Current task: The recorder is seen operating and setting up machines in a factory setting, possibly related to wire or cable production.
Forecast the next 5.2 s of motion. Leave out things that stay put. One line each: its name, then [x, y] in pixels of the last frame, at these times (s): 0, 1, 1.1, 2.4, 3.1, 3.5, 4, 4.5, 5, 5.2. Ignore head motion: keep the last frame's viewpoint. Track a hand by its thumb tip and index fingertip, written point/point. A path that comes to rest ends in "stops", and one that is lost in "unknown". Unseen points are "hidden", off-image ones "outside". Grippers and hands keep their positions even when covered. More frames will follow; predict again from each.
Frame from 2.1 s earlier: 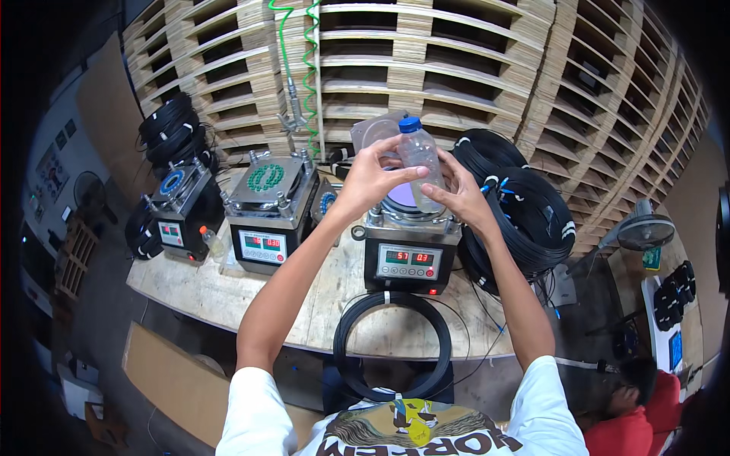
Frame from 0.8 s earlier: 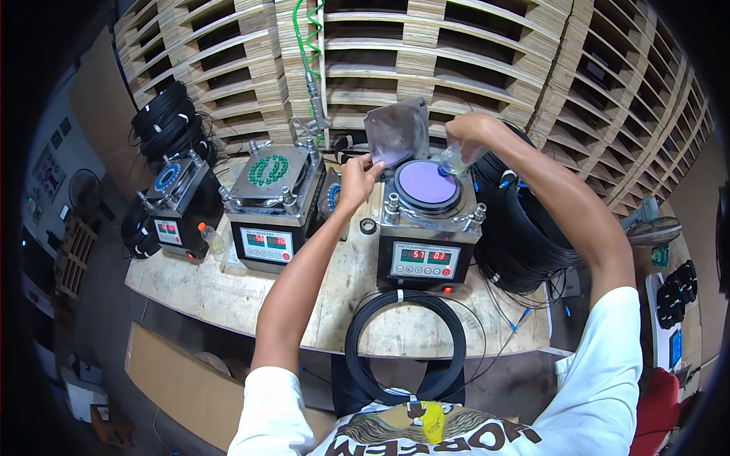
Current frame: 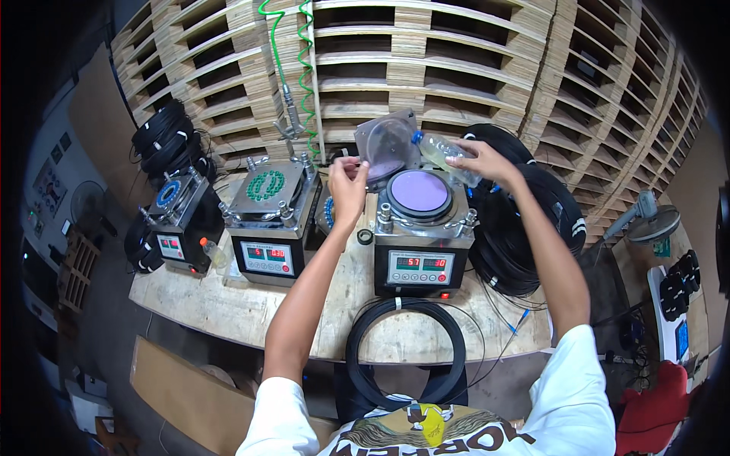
clear plastic bottle with blue cap: [448, 157] [341, 264] stops
square metal polishing plate with green sockets: [388, 145] [386, 147] [386, 147] [437, 154] [423, 182] [423, 186] stops
left hand: [366, 165]/[354, 160] [348, 257]/[328, 240] [349, 260]/[329, 243] [403, 182]/[404, 132] [386, 178]/[384, 168] [386, 184]/[382, 176] [387, 192]/[381, 185] [352, 240]/[351, 239] [339, 372]/[336, 381] [339, 379]/[331, 393]
right hand: [447, 163]/[444, 145] [461, 182]/[455, 170] [461, 183]/[454, 171] [465, 147]/[461, 139] [446, 175]/[446, 172] [445, 182]/[448, 179] [446, 187]/[447, 184] [478, 222]/[476, 220] [497, 348]/[495, 351] [497, 350]/[500, 354]

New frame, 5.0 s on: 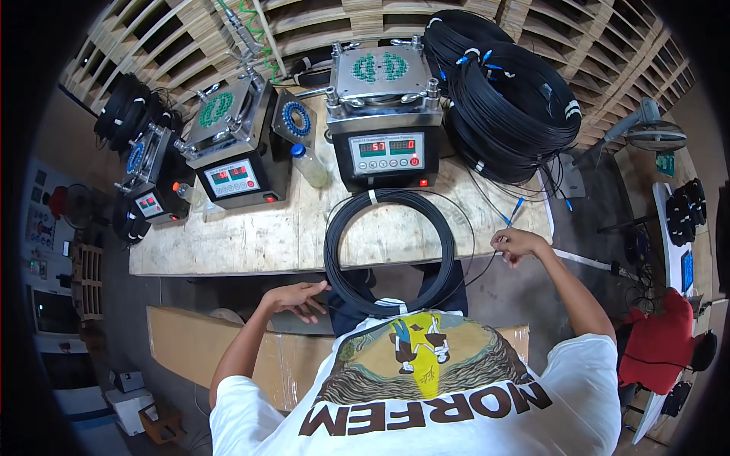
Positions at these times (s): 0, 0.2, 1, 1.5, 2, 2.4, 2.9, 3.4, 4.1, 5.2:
black cable coil with blue connectors: [390, 252] [390, 252] [392, 247] [391, 253] [318, 258] [221, 169] [229, 155] [236, 154] [226, 156] [241, 158]
left hand: [325, 282]/[327, 292] [327, 290]/[324, 306] [340, 227]/[328, 210] [339, 252]/[323, 217] [255, 280]/[210, 254] [161, 161]/[142, 149] [184, 135]/[177, 122] [178, 134]/[184, 120] [142, 156]/[146, 145] [206, 89]/[215, 85]
right hand: [494, 244]/[493, 248] [495, 246]/[498, 251] [427, 219]/[440, 204] [437, 233]/[445, 204] [372, 217]/[374, 166] [253, 127]/[273, 89] [257, 129]/[276, 97] [265, 127]/[284, 102] [295, 80]/[300, 60] [247, 65]/[250, 60]

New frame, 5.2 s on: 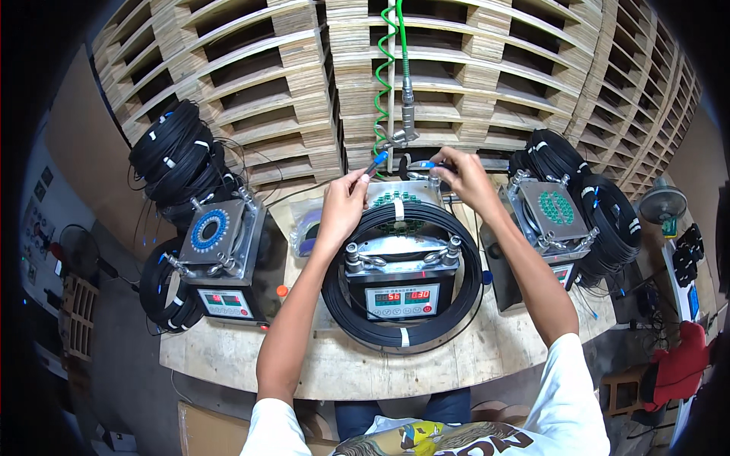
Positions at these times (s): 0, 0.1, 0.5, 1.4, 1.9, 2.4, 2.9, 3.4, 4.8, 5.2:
left hand: [365, 175]/[367, 171] [362, 176]/[366, 171] [321, 195]/[330, 197] [310, 233]/[318, 242] [312, 232]/[314, 240] [316, 241]/[318, 246] [304, 211]/[307, 195] [347, 180]/[344, 170] [380, 184]/[378, 179] [381, 183]/[384, 181]
right hand: [436, 166]/[437, 160] [453, 163]/[456, 158] [489, 228]/[495, 227] [480, 199]/[480, 200] [479, 127]/[478, 125] [417, 184]/[414, 179] [411, 187]/[411, 181] [414, 182]/[411, 181] [414, 195]/[412, 190] [414, 197]/[406, 190]

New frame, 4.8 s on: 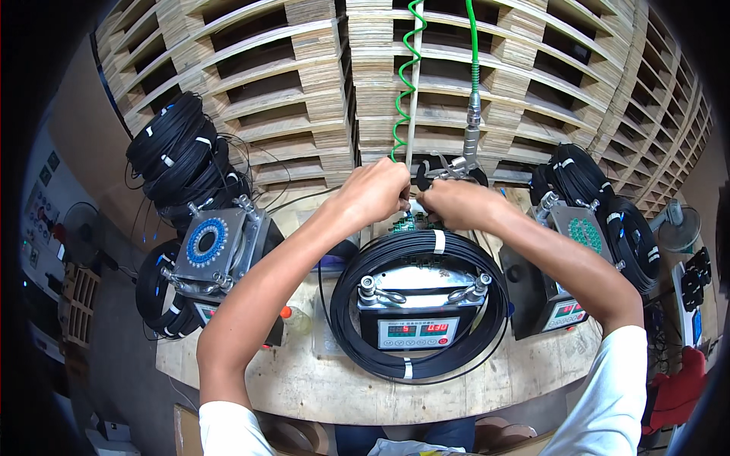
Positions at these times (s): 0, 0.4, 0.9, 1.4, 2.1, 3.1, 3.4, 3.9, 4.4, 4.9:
left hand: [402, 204]/[400, 197] [403, 203]/[406, 200] [408, 202]/[412, 199] [406, 218]/[408, 206] [410, 215]/[407, 203] [426, 189]/[422, 193] [421, 187]/[420, 191] [423, 188]/[420, 193] [391, 146]/[397, 157] [368, 174]/[372, 170]
right hand: [438, 217]/[437, 211] [438, 219]/[429, 210] [438, 217]/[435, 209] [431, 218]/[429, 208] [430, 217]/[428, 208] [458, 178]/[458, 184] [468, 179]/[459, 170] [466, 180]/[461, 172] [468, 189]/[476, 174] [456, 206]/[476, 176]

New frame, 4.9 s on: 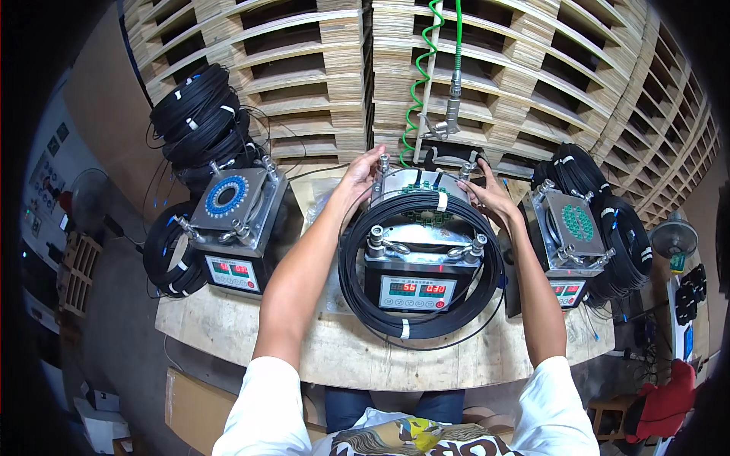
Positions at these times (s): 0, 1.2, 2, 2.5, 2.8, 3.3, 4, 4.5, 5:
left hand: [382, 150]/[385, 148] [397, 226]/[395, 206] [365, 253]/[358, 244] [364, 251]/[356, 250] [363, 249]/[357, 247] [359, 249]/[351, 246] [361, 247]/[351, 245] [363, 249]/[353, 246] [359, 267]/[346, 240]
right hand: [460, 185]/[480, 162] [501, 188]/[504, 173] [478, 253]/[481, 233] [450, 266]/[463, 240] [484, 264]/[486, 255] [486, 255]/[498, 238] [488, 257]/[498, 253] [488, 259]/[499, 252] [454, 286]/[465, 280]

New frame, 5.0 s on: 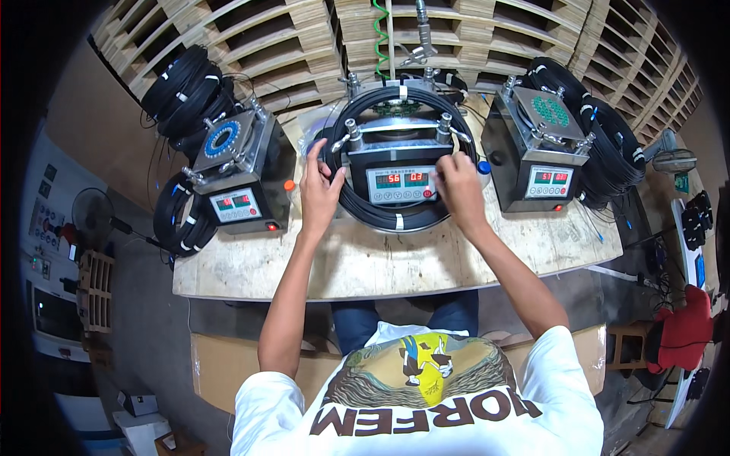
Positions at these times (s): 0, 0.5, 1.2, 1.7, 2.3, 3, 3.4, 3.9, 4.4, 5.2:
left hand: [343, 169]/[327, 146] [346, 184]/[330, 151] [342, 182]/[316, 164] [341, 164]/[343, 164] [341, 165]/[341, 164] [337, 155]/[326, 146] [343, 154]/[334, 149] [336, 76]/[340, 86] [342, 81]/[343, 94] [356, 78]/[351, 89]
right hand: [434, 174]/[442, 166] [432, 189]/[423, 174] [465, 173]/[479, 161] [452, 165]/[460, 157] [456, 166]/[461, 150] [467, 151]/[477, 134] [461, 146]/[471, 143] [436, 69]/[439, 81] [438, 68]/[441, 76] [430, 72]/[436, 86]

